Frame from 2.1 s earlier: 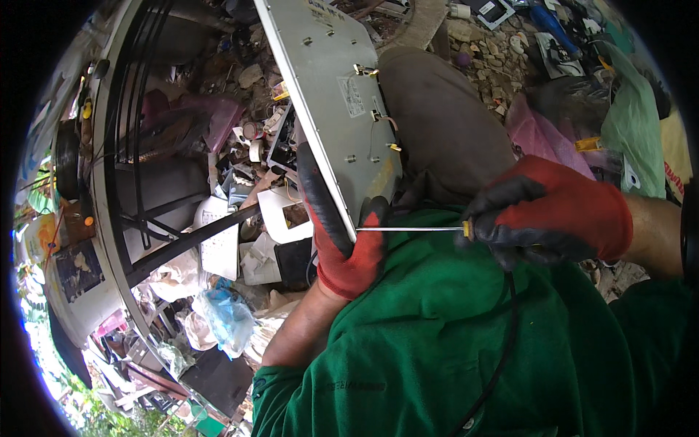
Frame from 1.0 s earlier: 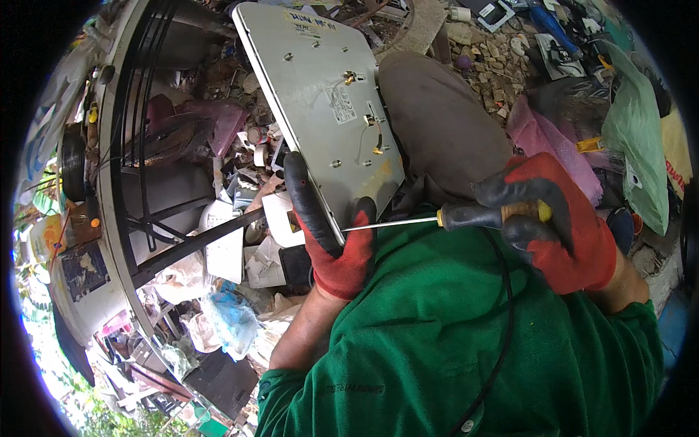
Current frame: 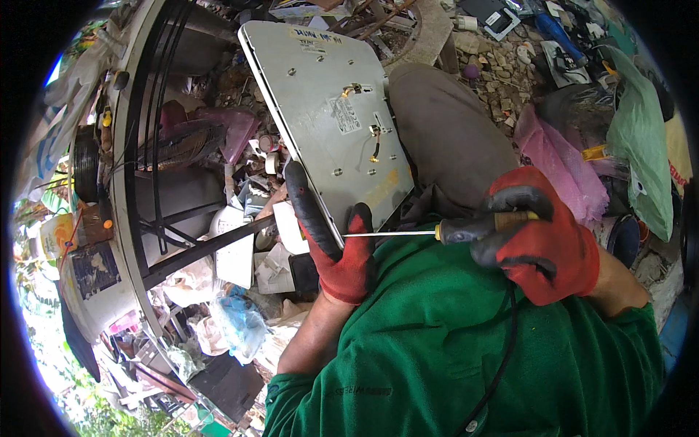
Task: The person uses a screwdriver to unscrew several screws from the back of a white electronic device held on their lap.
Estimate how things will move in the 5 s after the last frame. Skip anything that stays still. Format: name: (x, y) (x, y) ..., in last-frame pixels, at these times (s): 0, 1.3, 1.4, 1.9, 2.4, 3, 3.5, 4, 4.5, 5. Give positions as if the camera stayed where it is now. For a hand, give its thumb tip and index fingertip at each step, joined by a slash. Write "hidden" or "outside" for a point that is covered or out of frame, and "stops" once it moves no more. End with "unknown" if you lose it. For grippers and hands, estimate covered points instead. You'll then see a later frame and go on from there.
black and yellow screwdriver: (441, 232) (438, 219) (437, 222) (444, 224) (440, 220) (435, 222) (434, 221) (442, 220) (465, 186) (456, 182)
left hand: (359, 214)/(296, 173) (363, 216)/(298, 177) (362, 218)/(296, 177) (366, 223)/(302, 178) (364, 222)/(301, 182) (364, 222)/(300, 180) (373, 228)/(301, 180) (354, 259)/(345, 232) (344, 255)/(337, 238) (349, 260)/(348, 244)
right hand: (511, 246)/(490, 213) (515, 236)/(495, 190) (514, 237)/(491, 194) (516, 234)/(494, 190) (507, 240)/(492, 194) (511, 233)/(486, 197) (510, 240)/(485, 185) (505, 228)/(500, 237) (515, 201)/(521, 198) (504, 197)/(505, 188)

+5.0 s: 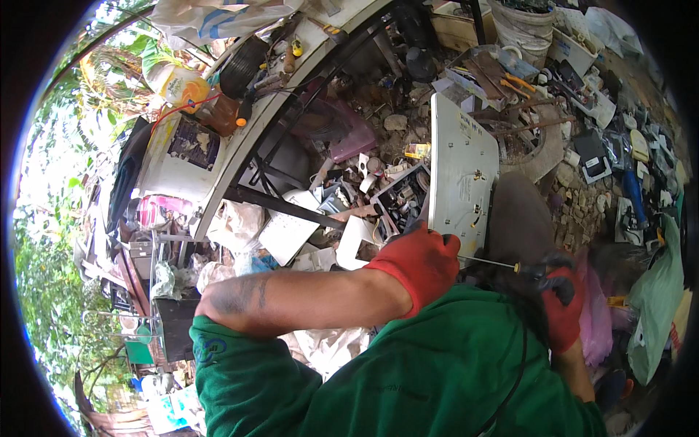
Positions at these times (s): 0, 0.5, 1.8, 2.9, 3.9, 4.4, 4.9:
white flat electronic device with grey back: (462, 177) (462, 172) (475, 183) (455, 187) (496, 185) (502, 199) (500, 198)
black and yellow screwdriver: (518, 268) (515, 266) (528, 262) (494, 258) (523, 273) (524, 278) (525, 261)
left hand: (428, 278)/(432, 267) (418, 279)/(429, 265) (304, 158)/(293, 148) (443, 297)/(430, 234) (447, 223)/(441, 187) (482, 214)/(483, 178) (479, 209)/(474, 164)
right hand: (543, 292)/(547, 286) (541, 287)/(542, 283) (544, 283)/(544, 280) (517, 289)/(518, 259) (541, 307)/(541, 276) (534, 321)/(542, 282) (529, 301)/(545, 265)

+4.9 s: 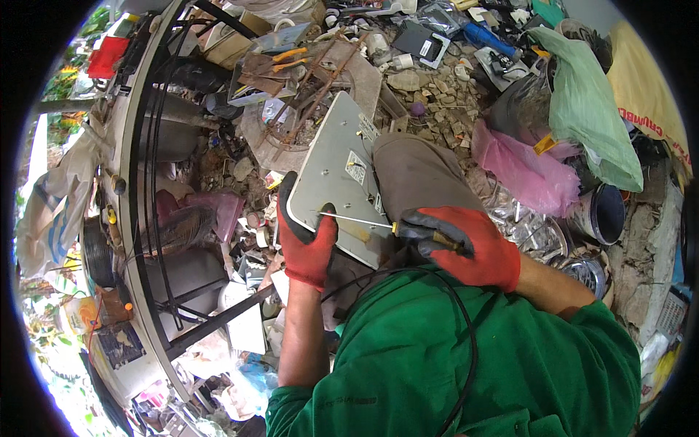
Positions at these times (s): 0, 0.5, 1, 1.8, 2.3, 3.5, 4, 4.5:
white flat electronic device with grey back: (343, 177) (343, 175) (344, 173) (339, 180) (337, 173) (338, 175) (336, 173) (330, 168)
black and yellow screwdriver: (396, 228) (387, 222) (420, 227) (389, 197) (388, 184) (390, 188) (384, 188) (381, 181)
left hand: (325, 212)/(289, 180) (323, 204)/(289, 176) (323, 210)/(289, 172) (310, 187)/(283, 157) (310, 181)/(288, 153) (310, 184)/(286, 156) (317, 187)/(283, 152) (334, 202)/(331, 187)
right hand: (434, 257)/(420, 213) (427, 245)/(407, 204) (473, 236)/(440, 200) (435, 213)/(412, 184) (434, 170)/(431, 194) (424, 201)/(388, 186) (417, 204)/(386, 188) (419, 193)/(393, 169)

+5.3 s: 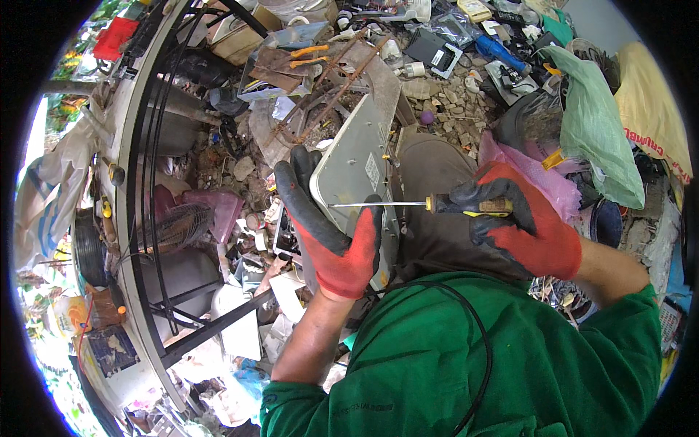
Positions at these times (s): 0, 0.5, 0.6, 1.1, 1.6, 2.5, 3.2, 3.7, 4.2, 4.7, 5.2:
left hand: (375, 208)/(281, 165) (362, 209)/(292, 161) (362, 209)/(292, 163) (360, 204)/(284, 164) (358, 206)/(280, 165) (360, 205)/(286, 163) (360, 208)/(289, 164) (354, 209)/(287, 168) (345, 209)/(282, 171) (353, 209)/(284, 170) (341, 207)/(288, 175)
right hand: (498, 225)/(472, 184) (500, 203)/(481, 176) (501, 210)/(484, 181) (498, 226)/(471, 192) (490, 226)/(470, 186) (489, 225)/(473, 174) (496, 202)/(479, 167) (491, 221)/(476, 178) (491, 220)/(473, 173) (494, 210)/(475, 165) (488, 213)/(471, 173)

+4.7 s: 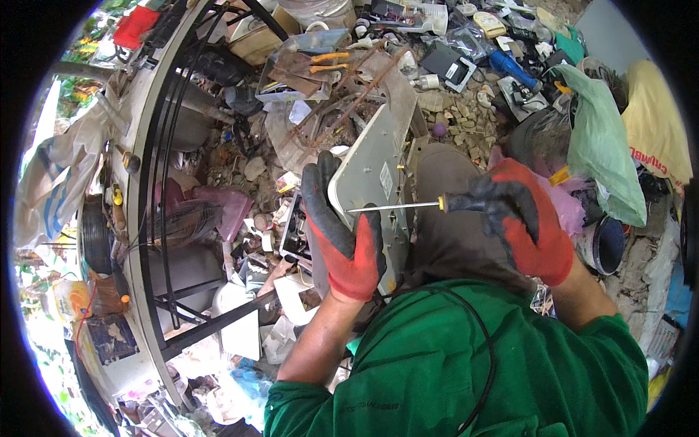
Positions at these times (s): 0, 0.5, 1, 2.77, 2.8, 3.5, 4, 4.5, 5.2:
white flat electronic device with grey back: (374, 188) (367, 187) (365, 185) (350, 210) (351, 209) (354, 211) (356, 209) (346, 213) (350, 208)
black and yellow screwdriver: (442, 202) (439, 202) (441, 185) (440, 175) (437, 179) (406, 226) (404, 226) (397, 229) (392, 232)
left hand: (371, 214)/(307, 171) (359, 211)/(308, 176) (361, 211)/(313, 176) (314, 216)/(302, 205) (313, 215)/(301, 205) (305, 237)/(304, 204) (293, 226)/(292, 198) (283, 223)/(285, 210) (288, 224)/(282, 217)
right hand: (506, 222)/(491, 179) (498, 225)/(485, 186) (493, 200)/(478, 163) (481, 193)/(475, 179) (475, 197)/(469, 183) (436, 235)/(432, 225) (434, 233)/(429, 223) (429, 237)/(422, 224) (429, 239)/(420, 220)

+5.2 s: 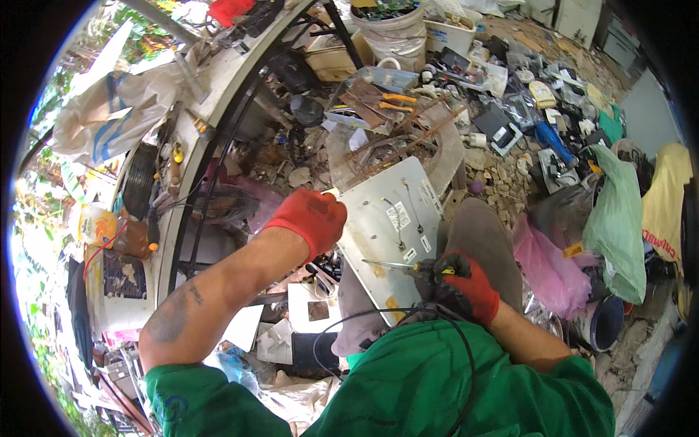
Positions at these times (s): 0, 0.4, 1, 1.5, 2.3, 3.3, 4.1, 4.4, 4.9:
white flat electronic device with grey back: (391, 234) (390, 235) (390, 235) (390, 235) (390, 234) (405, 222) (425, 221) (416, 231) (416, 227)
black and yellow screwdriver: (417, 267) (426, 264) (425, 266) (422, 267) (424, 281) (446, 252) (468, 266) (463, 296) (472, 257)
left hand: (333, 231)/(329, 225) (309, 231)/(298, 224) (148, 252)/(143, 251) (321, 299)/(290, 266) (372, 266)/(349, 243) (388, 248)/(366, 222) (399, 255)/(379, 228) (387, 276)/(362, 248) (395, 260)/(372, 232)
right hand: (447, 281)/(445, 262) (449, 278)/(448, 268) (450, 278)/(447, 270) (449, 288)/(441, 262) (455, 311)/(452, 275) (488, 267)/(466, 247) (502, 281)/(483, 265) (499, 315)/(478, 297) (504, 275)/(493, 245)

